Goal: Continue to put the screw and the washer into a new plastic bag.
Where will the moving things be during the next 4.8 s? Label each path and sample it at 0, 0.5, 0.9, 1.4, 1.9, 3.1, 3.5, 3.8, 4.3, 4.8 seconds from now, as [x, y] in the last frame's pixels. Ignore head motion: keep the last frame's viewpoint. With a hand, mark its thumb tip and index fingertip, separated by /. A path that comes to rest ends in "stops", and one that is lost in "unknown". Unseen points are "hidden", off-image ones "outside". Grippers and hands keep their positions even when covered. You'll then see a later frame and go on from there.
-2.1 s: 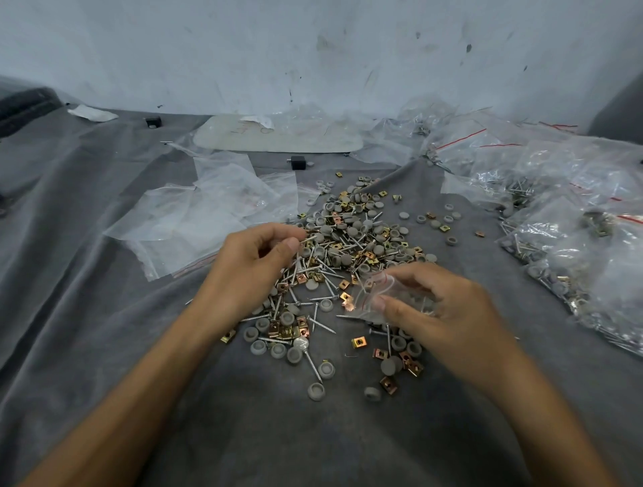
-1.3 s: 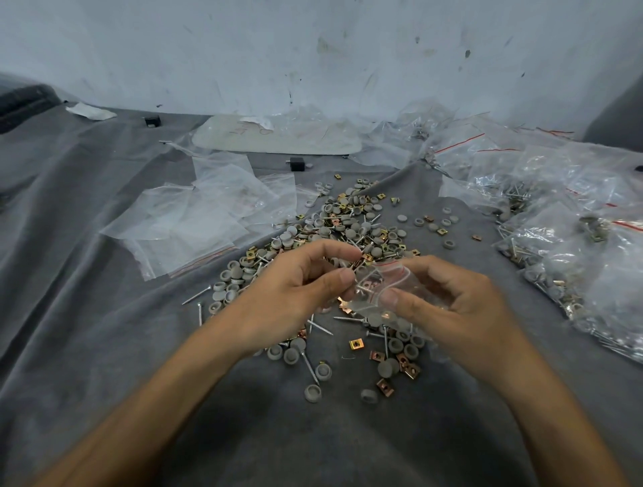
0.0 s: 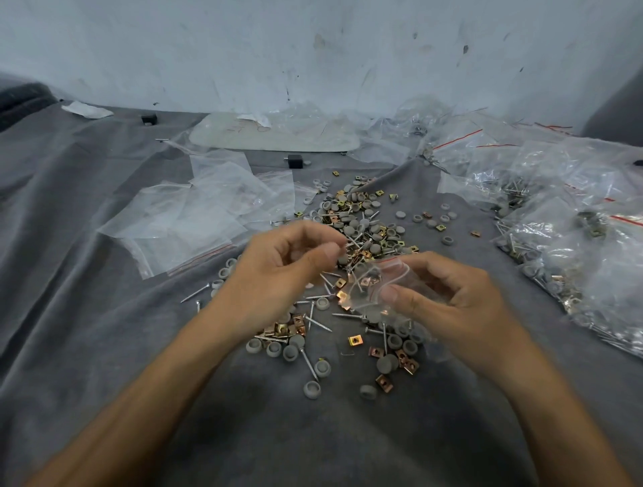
left hand: [336, 251]/[345, 244] [299, 271]/[290, 268] [278, 267]/[266, 259] [282, 266]/[260, 262] [283, 271]/[276, 270] [356, 275]/[362, 263] [294, 235]/[304, 228] [291, 266]/[283, 268] [307, 285]/[296, 271] [313, 249]/[314, 246]

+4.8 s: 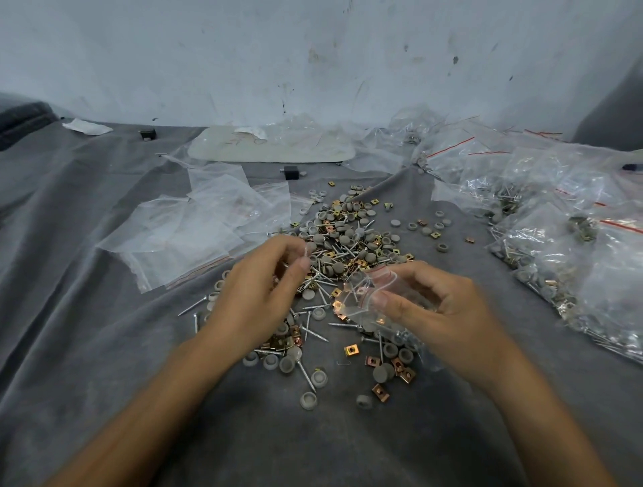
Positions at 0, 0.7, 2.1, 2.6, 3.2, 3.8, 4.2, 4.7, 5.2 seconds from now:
small clear zip bag with red seal: [390, 311] [400, 307] [408, 302] [402, 309] [401, 310] [399, 311] [399, 311] [398, 313] [407, 307]
left hand: [308, 260]/[309, 257] [324, 267]/[331, 259] [355, 316]/[346, 312] [350, 275]/[342, 268] [329, 256]/[339, 235] [312, 308]/[295, 306] [317, 264]/[318, 272] [357, 287]/[357, 282] [351, 308]/[343, 316]
right hand: [375, 297]/[371, 279] [397, 287]/[389, 265] [397, 277]/[394, 261] [388, 283]/[384, 269] [387, 285]/[384, 270] [386, 286]/[383, 271] [391, 290]/[383, 275] [383, 292]/[379, 275] [396, 279]/[395, 263]

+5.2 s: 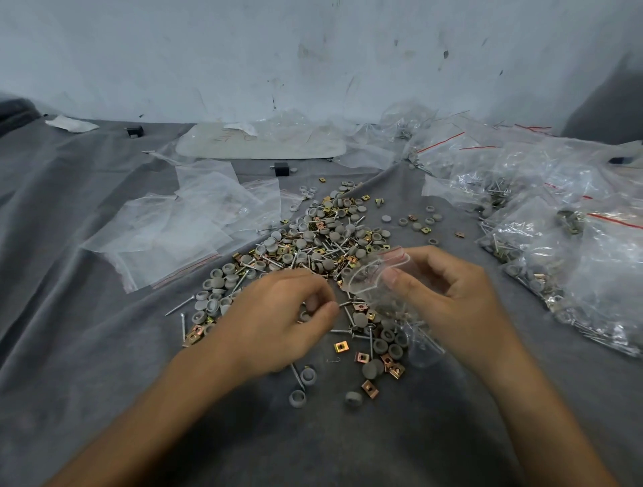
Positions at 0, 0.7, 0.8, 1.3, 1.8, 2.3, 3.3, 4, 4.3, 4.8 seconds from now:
left hand: [339, 305]/[331, 313] [341, 302]/[336, 297] [336, 283]/[331, 278] [343, 288]/[343, 282] [353, 314]/[352, 313] [354, 323]/[351, 322] [401, 377]/[389, 358] [388, 362]/[377, 350] [362, 312]/[353, 319] [311, 265]/[318, 258]
right hand: [384, 275]/[383, 259] [385, 274]/[383, 258] [382, 276]/[381, 258] [374, 285]/[369, 266] [396, 269]/[393, 257] [394, 272]/[390, 258] [397, 266]/[396, 252] [394, 268]/[393, 255] [400, 267]/[393, 255] [399, 269]/[392, 255]

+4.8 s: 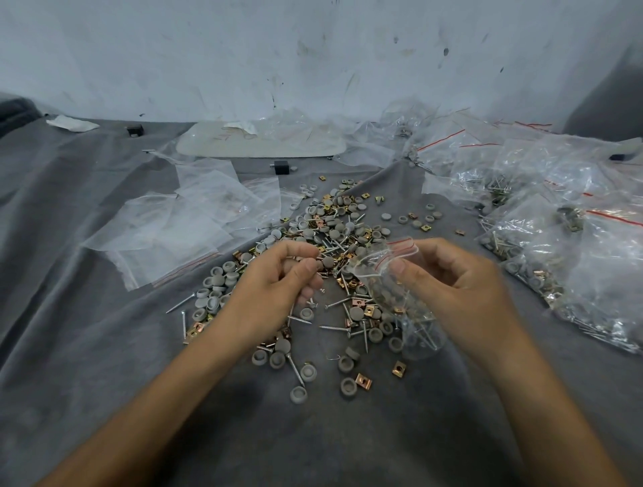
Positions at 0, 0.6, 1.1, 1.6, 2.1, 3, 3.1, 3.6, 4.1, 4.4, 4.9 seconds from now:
small clear zip bag with red seal: [402, 294] [397, 298] [394, 298] [393, 299] [426, 265] [460, 265] [455, 268] [441, 273] [390, 292] [375, 298] [369, 298]
left hand: [310, 263]/[318, 255] [322, 265]/[331, 257] [321, 263]/[337, 253] [312, 256]/[323, 246] [314, 274]/[322, 272] [399, 290]/[393, 259] [409, 295]/[404, 258] [378, 288]/[377, 279] [313, 261]/[327, 256] [317, 260]/[330, 250] [337, 276]/[340, 263]
right hand: [398, 266]/[391, 252] [389, 271]/[385, 258] [384, 273]/[379, 257] [385, 273]/[381, 255] [465, 225]/[446, 227] [488, 211]/[467, 222] [485, 212]/[464, 224] [465, 217]/[444, 225] [393, 252]/[377, 269] [374, 263]/[363, 275] [371, 264]/[355, 270]

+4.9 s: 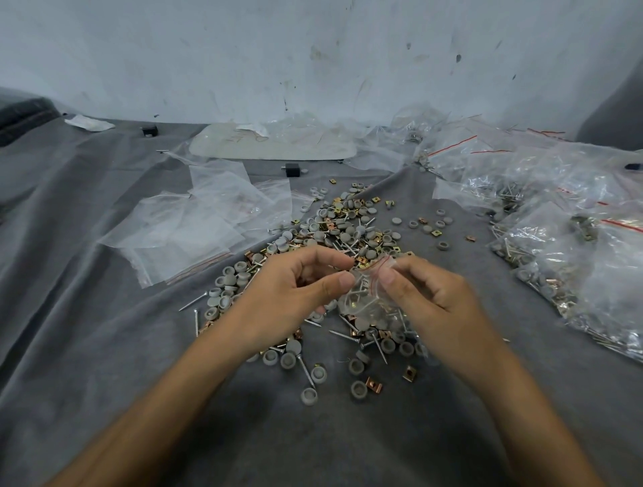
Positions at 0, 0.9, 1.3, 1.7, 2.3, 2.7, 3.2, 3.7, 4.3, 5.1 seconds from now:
small clear zip bag with red seal: [382, 301] [385, 303] [398, 299] [403, 297] [400, 299] [393, 303] [395, 304] [406, 297] [400, 300] [414, 306]
left hand: [350, 278]/[352, 266] [356, 295]/[358, 246] [318, 273]/[324, 267] [339, 314]/[324, 300] [319, 284]/[330, 279] [357, 284]/[356, 273] [361, 285]/[363, 269] [345, 305]/[336, 291] [338, 266]/[341, 255] [390, 270]/[397, 256]
right hand: [385, 267]/[368, 273] [385, 267]/[370, 274] [403, 259]/[387, 271] [404, 260]/[389, 275] [399, 259]/[386, 272] [397, 265]/[377, 272] [394, 264]/[378, 272] [408, 259]/[392, 268] [397, 261]/[382, 269] [439, 245]/[397, 249]

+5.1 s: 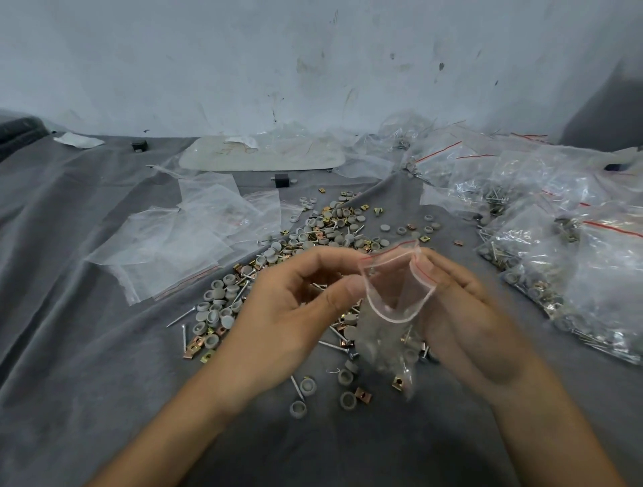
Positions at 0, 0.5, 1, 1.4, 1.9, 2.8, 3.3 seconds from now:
small clear zip bag with red seal: [394, 316] [387, 327] [388, 336] [382, 329] [331, 327] [336, 315] [321, 299]
left hand: [369, 282]/[376, 267] [370, 305]/[375, 284] [376, 326]/[375, 297] [355, 300]/[358, 290] [316, 302]/[320, 303] [288, 288]/[289, 289] [274, 269]/[273, 280]
right hand: [415, 256]/[377, 260] [401, 254]/[366, 272] [382, 261]/[354, 279] [411, 241]/[357, 258] [326, 307]/[315, 251] [389, 277]/[394, 282] [376, 258]/[371, 260]

